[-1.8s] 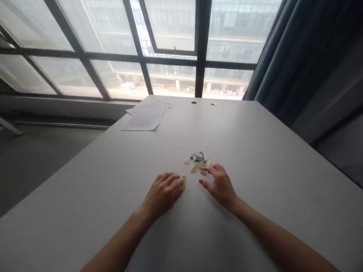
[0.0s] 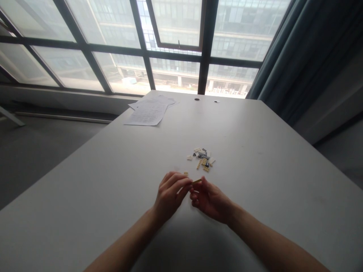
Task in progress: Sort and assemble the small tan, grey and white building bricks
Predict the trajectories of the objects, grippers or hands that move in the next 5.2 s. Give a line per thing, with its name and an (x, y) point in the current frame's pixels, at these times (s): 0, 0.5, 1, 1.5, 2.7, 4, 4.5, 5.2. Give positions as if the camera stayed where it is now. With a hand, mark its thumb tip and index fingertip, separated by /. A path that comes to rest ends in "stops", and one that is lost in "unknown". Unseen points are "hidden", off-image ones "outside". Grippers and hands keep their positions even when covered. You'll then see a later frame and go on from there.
long tan plate: (196, 181) (194, 184) (189, 179) stops
long tan plate: (199, 164) (199, 164) hidden hidden (199, 165) (194, 187) (190, 192) (192, 180)
left hand: (190, 186)/(192, 183) (185, 185)/(188, 179) (182, 183)/(186, 174) (183, 185)/(186, 176) (183, 183)/(186, 174) (192, 185)/(194, 184) (188, 184)/(191, 184) (185, 183)/(190, 180)
right hand: (203, 176)/(193, 186) (192, 193)/(192, 177) (188, 187)/(188, 174) (188, 185)/(190, 173) (197, 169)/(201, 163) (198, 191)/(191, 186) (189, 203)/(189, 182) (193, 189)/(193, 175)

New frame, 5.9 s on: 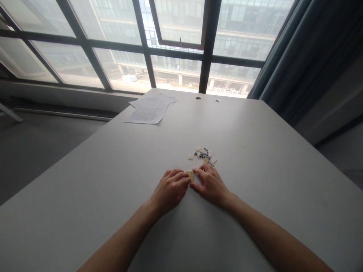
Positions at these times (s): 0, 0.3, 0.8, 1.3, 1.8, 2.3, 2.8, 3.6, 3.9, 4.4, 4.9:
white plate: (215, 162) (215, 162) (215, 162) (215, 162) (215, 162) (214, 162) (217, 162) (205, 187) stops
left hand: (187, 184)/(193, 182) (187, 184)/(193, 181) (187, 184)/(193, 181) (186, 183)/(191, 178) (186, 182)/(191, 180) (186, 182)/(191, 180) (186, 182)/(191, 180) (201, 190)/(203, 189) (199, 191)/(202, 192) (199, 190)/(200, 186) (201, 193)/(199, 191)
right hand: (191, 184)/(193, 171) (191, 184)/(192, 171) (191, 184)/(193, 170) (205, 168)/(206, 159) (205, 167)/(205, 158) (220, 165)/(214, 161) (218, 161)/(216, 160) (210, 188)/(208, 191) (211, 186)/(208, 188) (208, 187)/(209, 184) (208, 188)/(206, 183)

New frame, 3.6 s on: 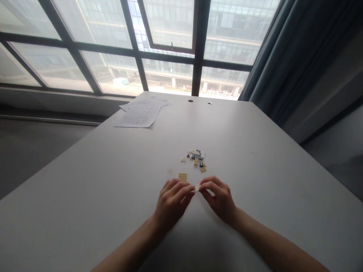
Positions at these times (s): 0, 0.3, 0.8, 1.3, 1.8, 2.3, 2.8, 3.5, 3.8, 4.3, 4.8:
white plate: (196, 189) (196, 189) (195, 188) (195, 190) (209, 168) hidden hidden (207, 162) stops
short tan plate: (196, 162) (196, 162) (196, 162) (196, 162) (196, 162) (196, 162) (196, 164) (192, 176) (190, 187) stops
left hand: (193, 193)/(195, 191) (190, 193)/(193, 195) (191, 193)/(192, 188) (193, 195)/(191, 193) (192, 196)/(191, 195) (180, 182)/(181, 182) (179, 182)/(181, 182) (185, 188)/(186, 182) (188, 191)/(189, 185) (188, 192)/(189, 186) (187, 192)/(190, 182)
right hand: (202, 190)/(199, 193) (202, 188)/(199, 189) (199, 189)/(201, 186) (199, 190)/(198, 184) (211, 167)/(210, 165) (198, 165)/(197, 158) (196, 168)/(195, 163) (194, 180)/(193, 172) (195, 184)/(191, 186) (192, 191)/(191, 188) (188, 194)/(192, 182)

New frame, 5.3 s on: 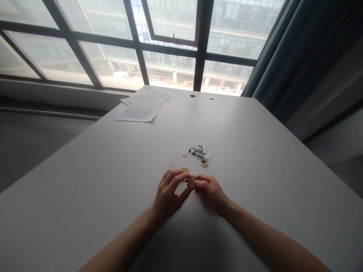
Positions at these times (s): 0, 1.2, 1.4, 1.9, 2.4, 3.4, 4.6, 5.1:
short tan plate: (191, 182) (192, 182) (199, 173) stops
grey brick: (200, 156) (200, 156) (200, 156) (200, 156) (201, 154) (190, 185) (206, 172) (203, 174)
left hand: (190, 185)/(190, 177) (190, 185)/(191, 178) (189, 184)/(190, 176) (188, 183)/(190, 181) (188, 183)/(190, 181) (190, 186)/(191, 182) (200, 193)/(201, 176) (200, 192)/(201, 178)
right hand: (195, 182)/(188, 183) (193, 183)/(193, 175) (198, 176)/(198, 170) (198, 170)/(197, 164) (200, 154)/(198, 155) (193, 186)/(191, 182) (204, 179)/(203, 169) (205, 179)/(202, 172)

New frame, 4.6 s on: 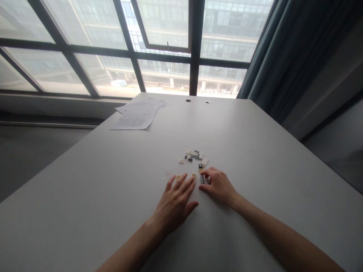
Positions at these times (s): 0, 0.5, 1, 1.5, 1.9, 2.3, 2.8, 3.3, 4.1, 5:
thin grey plate: (198, 158) (198, 158) (198, 158) (198, 158) (198, 158) (198, 158) (198, 158) (198, 158) (198, 160) (195, 171)
left hand: (197, 201)/(198, 184) (197, 201)/(198, 185) (195, 200)/(197, 186) (195, 200)/(199, 185) (195, 201)/(199, 185) (195, 201)/(198, 185) (184, 190)/(186, 182) stops
right hand: (201, 186)/(200, 176) (202, 186)/(199, 178) (200, 186)/(198, 181) (199, 185)/(197, 178) (198, 186)/(196, 178) (198, 186)/(196, 177) (205, 162)/(204, 160) (201, 160)/(200, 158) (202, 160)/(200, 160) (197, 171)/(197, 172)

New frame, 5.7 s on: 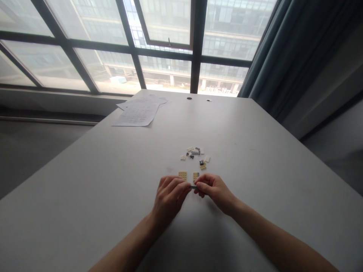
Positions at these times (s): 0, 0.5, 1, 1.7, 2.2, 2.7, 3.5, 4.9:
thin grey plate: (193, 187) (194, 189) (202, 188) (208, 176) (210, 170) (209, 167) hidden (208, 164)
small grey piece: (196, 153) (196, 153) (196, 153) (196, 153) (196, 153) (196, 153) (196, 153) (201, 194)
left hand: (188, 188)/(190, 188) (189, 189)/(191, 188) (194, 195)/(196, 190) (199, 201)/(201, 182) (186, 184)/(185, 174) (186, 185)/(185, 175) (185, 185)/(185, 177) (196, 203)/(200, 205)
right hand: (196, 184)/(196, 185) (194, 195)/(196, 187) (203, 195)/(199, 186) (207, 181)/(207, 173) (210, 176)/(211, 167) (209, 171)/(207, 166) (196, 154)/(195, 155) (202, 193)/(198, 191)

